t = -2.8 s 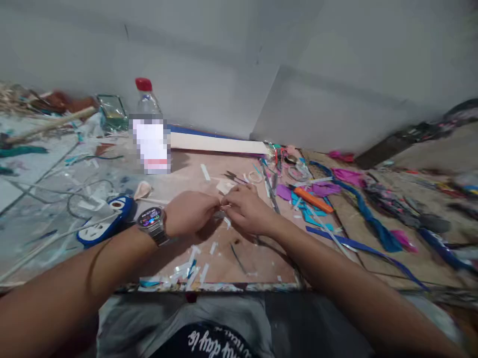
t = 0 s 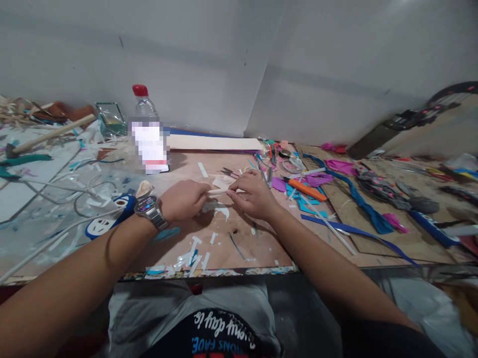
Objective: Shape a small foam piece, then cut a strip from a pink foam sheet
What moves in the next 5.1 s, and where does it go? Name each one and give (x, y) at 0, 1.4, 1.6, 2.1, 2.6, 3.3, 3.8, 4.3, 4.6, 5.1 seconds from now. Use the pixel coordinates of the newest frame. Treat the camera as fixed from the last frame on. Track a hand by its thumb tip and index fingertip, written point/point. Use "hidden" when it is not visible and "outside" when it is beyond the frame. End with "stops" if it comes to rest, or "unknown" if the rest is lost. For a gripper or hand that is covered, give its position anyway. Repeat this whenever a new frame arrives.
pale pink foam strip: (217, 190) (204, 210) (204, 209) (206, 208) (218, 198) (219, 196) (220, 195) stops
left hand: (206, 196)/(206, 203) (222, 210)/(218, 216) (226, 203)/(218, 213) (223, 198)/(217, 214) (220, 199)/(212, 211) (221, 198)/(211, 212) (217, 199)/(214, 205) (222, 196)/(214, 210) (217, 198)/(214, 205) (219, 201)/(213, 202)
right hand: (228, 192)/(231, 195) (221, 201)/(219, 202) (222, 199)/(220, 200) (222, 201)/(220, 204) (220, 199)/(220, 201) (221, 198)/(220, 200) (221, 199)/(222, 201) (223, 195)/(222, 197) stops

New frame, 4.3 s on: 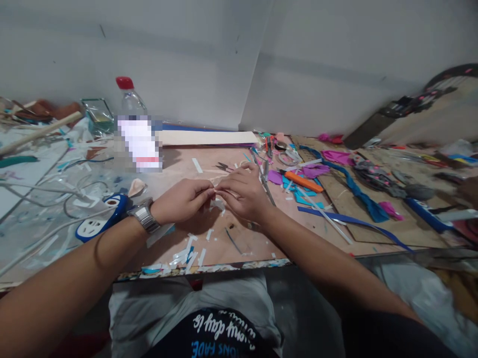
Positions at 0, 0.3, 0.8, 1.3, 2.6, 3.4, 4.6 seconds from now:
left hand: (216, 191)/(209, 205) (212, 194)/(209, 201) (214, 197)/(208, 197) (213, 192)/(212, 196) (217, 197)/(210, 200) (206, 195)/(204, 200) (214, 197)/(209, 209)

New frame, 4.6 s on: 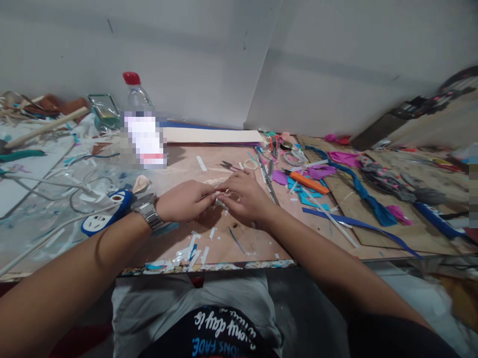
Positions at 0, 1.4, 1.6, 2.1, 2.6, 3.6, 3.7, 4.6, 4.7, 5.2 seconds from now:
pale pink foam strip: (217, 191) (215, 193) (215, 193) (213, 193) (208, 199) (218, 192) stops
left hand: (218, 196)/(213, 208) (222, 199)/(217, 209) (225, 200)/(220, 212) (214, 201)/(219, 209) (221, 192)/(219, 209) (219, 193)/(213, 201) stops
right hand: (219, 197)/(215, 192) (219, 196)/(219, 198) (219, 196)/(217, 197) (221, 195)/(217, 197) (221, 198)/(217, 200) (222, 195)/(219, 197) (222, 194)/(219, 196) (222, 192)/(224, 194) stops

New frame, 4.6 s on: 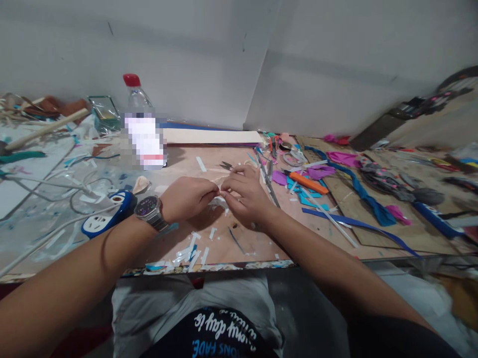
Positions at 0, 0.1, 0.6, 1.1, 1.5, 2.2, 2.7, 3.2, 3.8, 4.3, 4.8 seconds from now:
pale pink foam strip: (220, 190) (219, 190) (220, 191) (217, 191) (216, 190) (213, 192) (209, 194) (211, 193) (218, 190) stops
left hand: (218, 193)/(212, 197) (218, 193)/(212, 198) (217, 196)/(212, 200) (211, 194)/(211, 199) (219, 195)/(212, 204) (221, 201)/(215, 213) (216, 199)/(214, 208) (220, 193)/(215, 205) (218, 194)/(212, 205) (217, 194)/(212, 200) (216, 190)/(212, 196)
right hand: (222, 192)/(224, 195) (223, 193)/(225, 196) (224, 193)/(224, 196) (222, 191)/(221, 191) (223, 192)/(222, 193) (220, 195)/(218, 197) (220, 198)/(215, 199) (221, 194)/(217, 196) (220, 194)/(222, 196) (222, 192)/(221, 193) (221, 191)/(223, 191)

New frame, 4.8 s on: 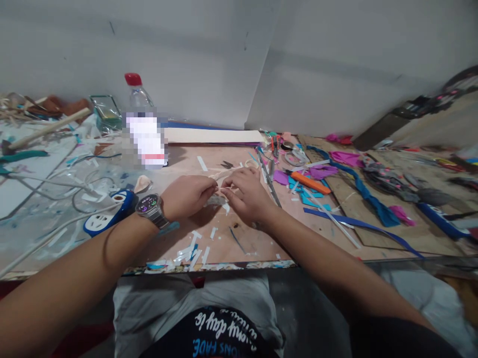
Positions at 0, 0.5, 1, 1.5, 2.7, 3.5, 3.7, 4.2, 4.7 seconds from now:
left hand: (217, 190)/(213, 195) (218, 194)/(214, 199) (218, 194)/(210, 202) (222, 200)/(214, 210) (222, 193)/(217, 203) (222, 194)/(215, 205) (221, 192)/(220, 196) stops

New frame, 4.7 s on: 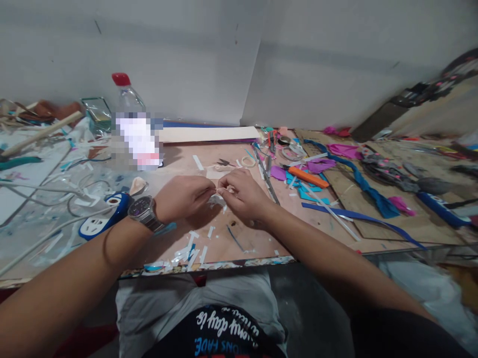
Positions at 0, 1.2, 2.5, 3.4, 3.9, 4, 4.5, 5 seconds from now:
left hand: (215, 192)/(215, 194) (205, 195)/(209, 198) (217, 198)/(211, 207) (221, 199)/(213, 209) (219, 198)/(214, 206) (218, 196)/(214, 207) (220, 192)/(209, 207) (214, 193)/(211, 199)

